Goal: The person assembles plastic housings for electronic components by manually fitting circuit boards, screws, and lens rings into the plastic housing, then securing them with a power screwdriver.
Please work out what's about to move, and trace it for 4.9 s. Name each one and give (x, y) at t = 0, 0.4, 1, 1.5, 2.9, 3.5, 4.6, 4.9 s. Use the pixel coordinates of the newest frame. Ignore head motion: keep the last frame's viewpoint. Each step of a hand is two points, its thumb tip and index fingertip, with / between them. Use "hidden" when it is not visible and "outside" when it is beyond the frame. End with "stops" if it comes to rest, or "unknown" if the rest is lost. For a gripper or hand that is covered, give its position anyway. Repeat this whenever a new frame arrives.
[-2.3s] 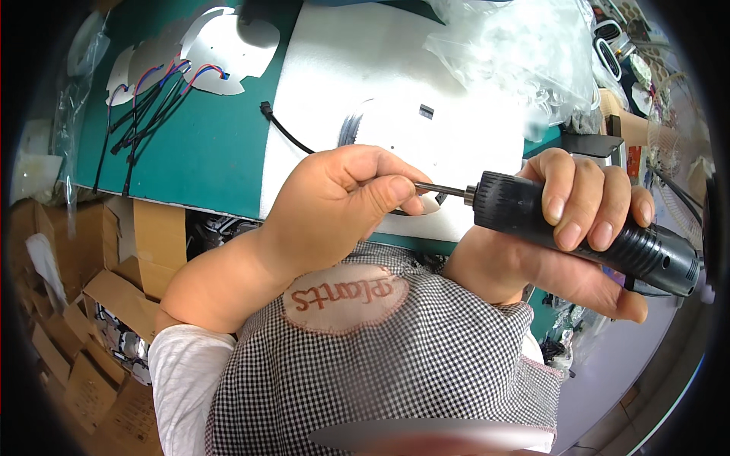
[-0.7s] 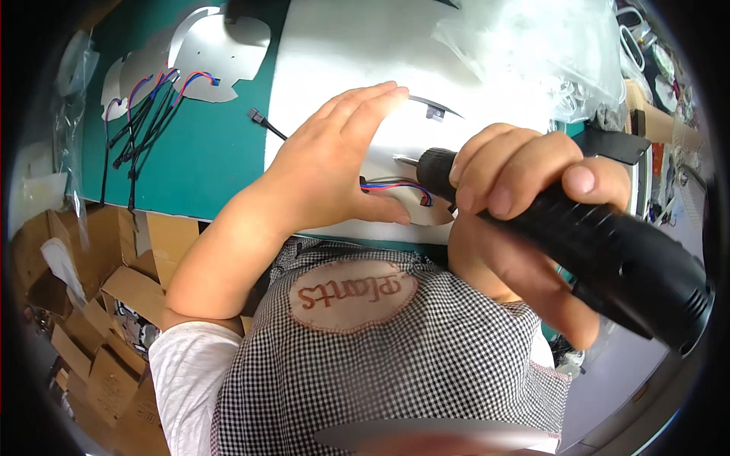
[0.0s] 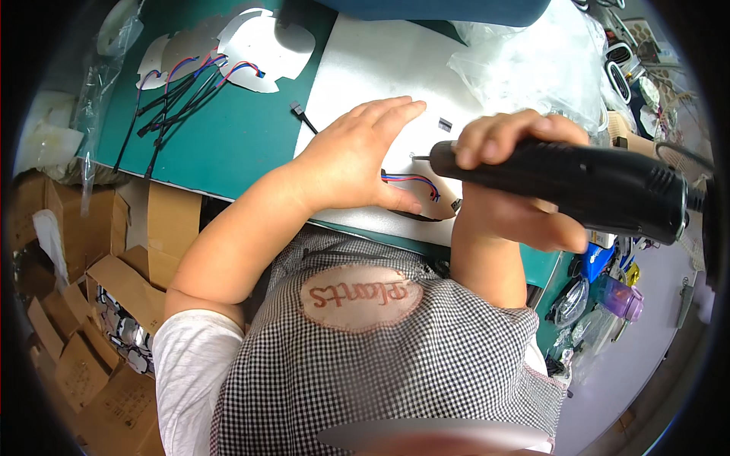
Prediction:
black power screwdriver: (559, 182) (594, 236) (589, 224) (586, 202) (563, 190) (570, 184) (554, 172) (557, 175)
plastic housing with wired board fitted: (413, 165) (407, 162) (249, 220) hidden hidden hidden hidden hidden
blue plastic bin: (439, 7) (439, 7) (439, 7) (439, 7) (439, 7) (439, 7) outside outside
left hand: (411, 205)/(418, 104) (400, 203)/(431, 104) (252, 272)/(215, 195) (213, 261)/(202, 250) (554, 7)/outside (605, 1)/outside outside outside
right hand: (577, 289)/(542, 115) (613, 328)/(631, 200) (616, 295)/(616, 190) (618, 269)/(607, 171) (546, 190)/(552, 161) (560, 182)/(550, 157) (555, 162)/(552, 144) (557, 168)/(551, 146)

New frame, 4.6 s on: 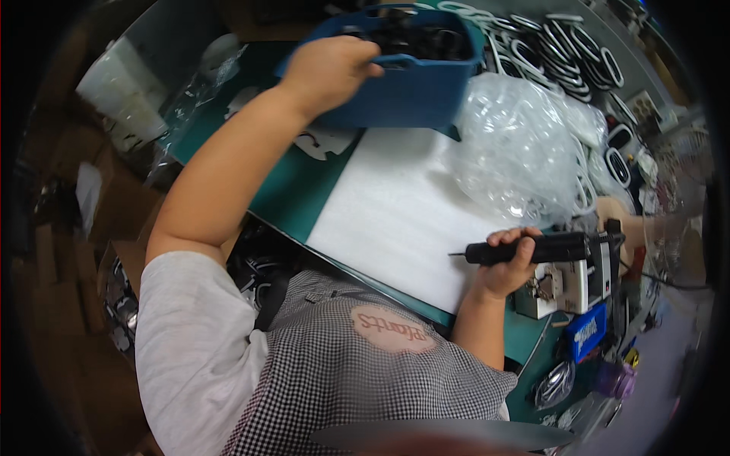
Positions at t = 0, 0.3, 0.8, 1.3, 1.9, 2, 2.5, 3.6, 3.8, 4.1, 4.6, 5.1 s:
black power screwdriver: (528, 250) (528, 250) (528, 249) (530, 251) (530, 250) (532, 250) (534, 251) (546, 256) (550, 259) (552, 260) (546, 261) (544, 256)
blue plastic bin: (388, 68) (323, 70) (331, 71) stops
black and white plastic housing: hidden (438, 33) (438, 33) (438, 33) (438, 29) (440, 34) (468, 19) (420, 238) stops
clear plastic lens: hidden hidden hidden hidden hidden hidden hidden hidden hidden hidden (434, 209) (416, 232)
left hand: (375, 68)/(366, 63) (291, 51)/(288, 48) (319, 78)/(311, 73) (311, 89)/(326, 70) (441, 44)/(439, 28) (441, 48)/(444, 27) (470, 6)/(466, 7) (478, 210)/(488, 203) (495, 209)/(506, 206) (496, 206)/(504, 203) (451, 195)/(462, 205) (419, 225)/(415, 218)
right hand: (528, 240)/(529, 227) (526, 243)/(525, 227) (529, 241)/(527, 227) (530, 247)/(528, 230) (524, 250)/(521, 233) (523, 250)/(519, 235) (523, 250)/(521, 234) (540, 247)/(543, 233) (548, 250)/(549, 236) (550, 250)/(551, 236) (551, 253)/(550, 236) (551, 246)/(548, 231)

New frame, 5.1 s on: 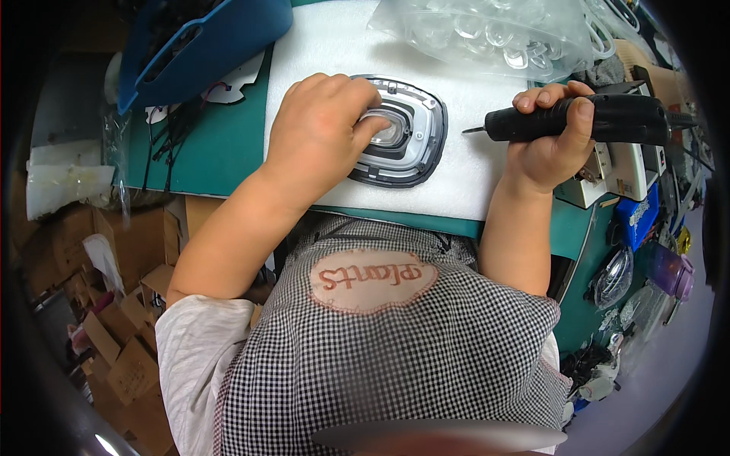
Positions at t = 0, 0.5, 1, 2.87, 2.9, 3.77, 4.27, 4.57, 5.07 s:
black power screwdriver: (576, 120) (574, 122) (570, 118) (573, 116) (572, 115) (577, 122) (578, 126) (583, 131) (650, 262)
blue plastic bin: (200, 36) (200, 36) (200, 36) outside outside outside stops
white circuit board with wires: hidden hidden hidden (127, 123) (127, 123) (166, 95) (157, 100) (94, 98) (237, 99)
left hand: (381, 120)/(368, 113) (377, 146)/(384, 120) (376, 183)/(392, 134) (215, 10)/(198, 15) (216, 16)/(199, 19) (168, 119)/(160, 71) (161, 125)/(142, 90) (104, 116)/(74, 98) (240, 161)/(223, 61)
right hand: (584, 104)/(570, 81) (586, 109)/(570, 83) (589, 111)/(572, 83) (585, 104)/(573, 86) (586, 103)/(574, 85) (594, 110)/(581, 92) (593, 112)/(581, 93) (603, 119)/(591, 94) (659, 347)/(684, 254)

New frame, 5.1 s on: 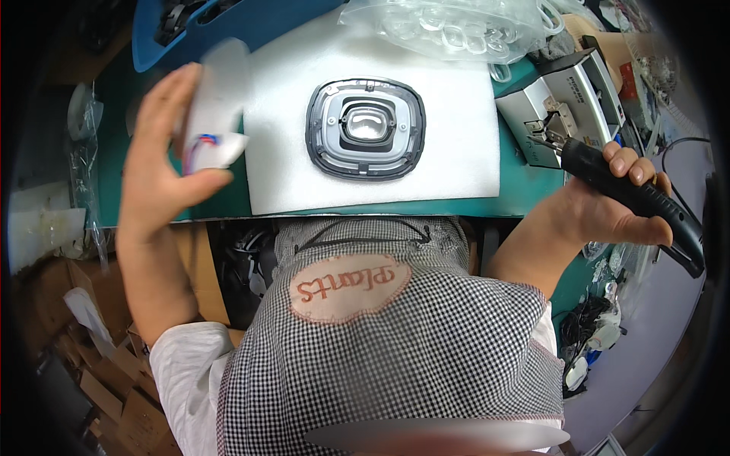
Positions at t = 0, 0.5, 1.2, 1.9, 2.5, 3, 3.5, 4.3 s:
black power screwdriver: (631, 197) (627, 194) (613, 209) (610, 203) (606, 198) (600, 200) (593, 194) (587, 184)
white circuit board with wires: (217, 108) (269, 108) (258, 99) stops
black lens ring: hidden hidden hidden hidden (335, 64) (364, 127) stops
left hand: (225, 175)/(196, 72) (257, 118)/(247, 78) (428, 56)/(438, 45) outside (343, 93)/(325, 15) (347, 145)/(352, 134) (344, 139)/(348, 132) (348, 140)/(344, 129)
right hand: (660, 266)/(660, 182) (640, 267)/(654, 174) (624, 279)/(641, 184) unknown

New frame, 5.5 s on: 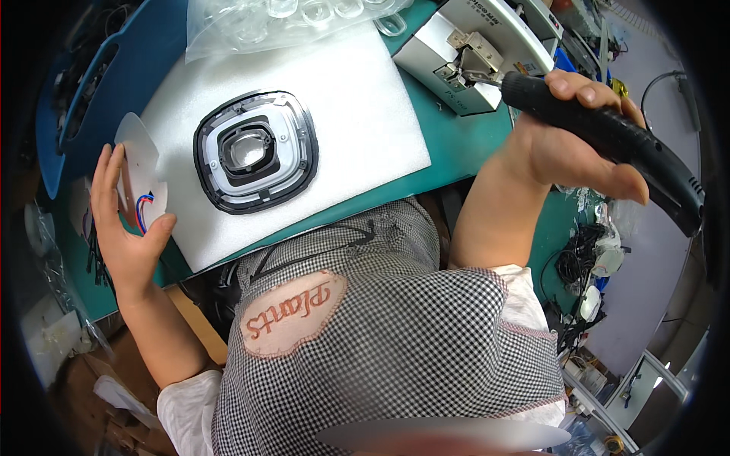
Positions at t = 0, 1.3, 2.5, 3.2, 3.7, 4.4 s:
black power screwdriver: (602, 132) (377, 90) (294, 91) (604, 94) (538, 77) (284, 149)
black and white plastic housing: (255, 152) (261, 150) (264, 151) (267, 147) (268, 150) (280, 152)
white circuit board with wires: (140, 173) (241, 157) (246, 156) (261, 142) (259, 149) (259, 161)
left hand: (172, 208)/(119, 147) (266, 202)/(246, 130) (280, 194)/(259, 132) (274, 206)/(253, 132) (282, 210)/(249, 116) (288, 201)/(230, 100)
right hand: (634, 224)/(628, 97) (599, 266)/(312, 12) (455, 244)/(217, 42) (656, 187)/(615, 59) (639, 182)/(549, 19) (551, 380)/(134, 36)

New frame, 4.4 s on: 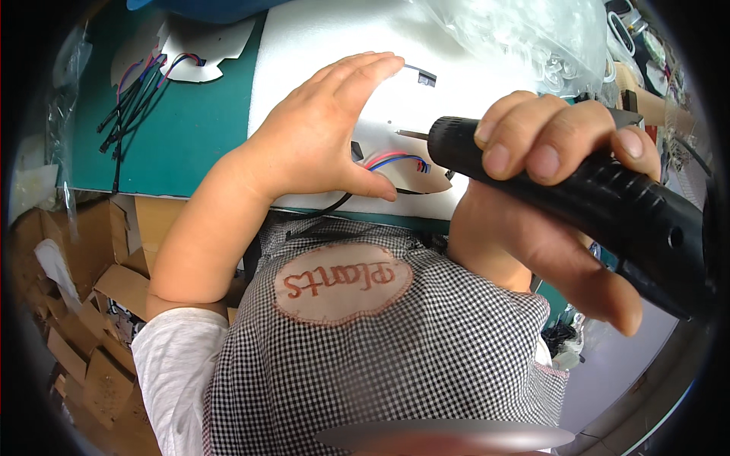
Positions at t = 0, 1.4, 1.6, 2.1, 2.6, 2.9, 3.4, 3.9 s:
black power screwdriver: (570, 188) (579, 202) (581, 183) (592, 196) (601, 194) (596, 181) (593, 180) (591, 175)
black and white plastic housing: (401, 132) (402, 145) (401, 145) (404, 146) (410, 138) stops
white circuit board with wires: (400, 131) (402, 145) (401, 145) (404, 146) (410, 138) (411, 137) (418, 142) (412, 139)
left hand: (383, 178)/(398, 60) (397, 189)/(416, 63) (394, 198)/(414, 60) (391, 196)/(412, 66) (383, 192)/(406, 70) (381, 192)/(410, 66) (385, 190)/(416, 69) (389, 185)/(413, 67)
right hand: (601, 378)/(653, 127) (554, 363)/(524, 55) (583, 357)/(583, 53) (616, 354)/(661, 130) (632, 362)/(699, 150) unknown

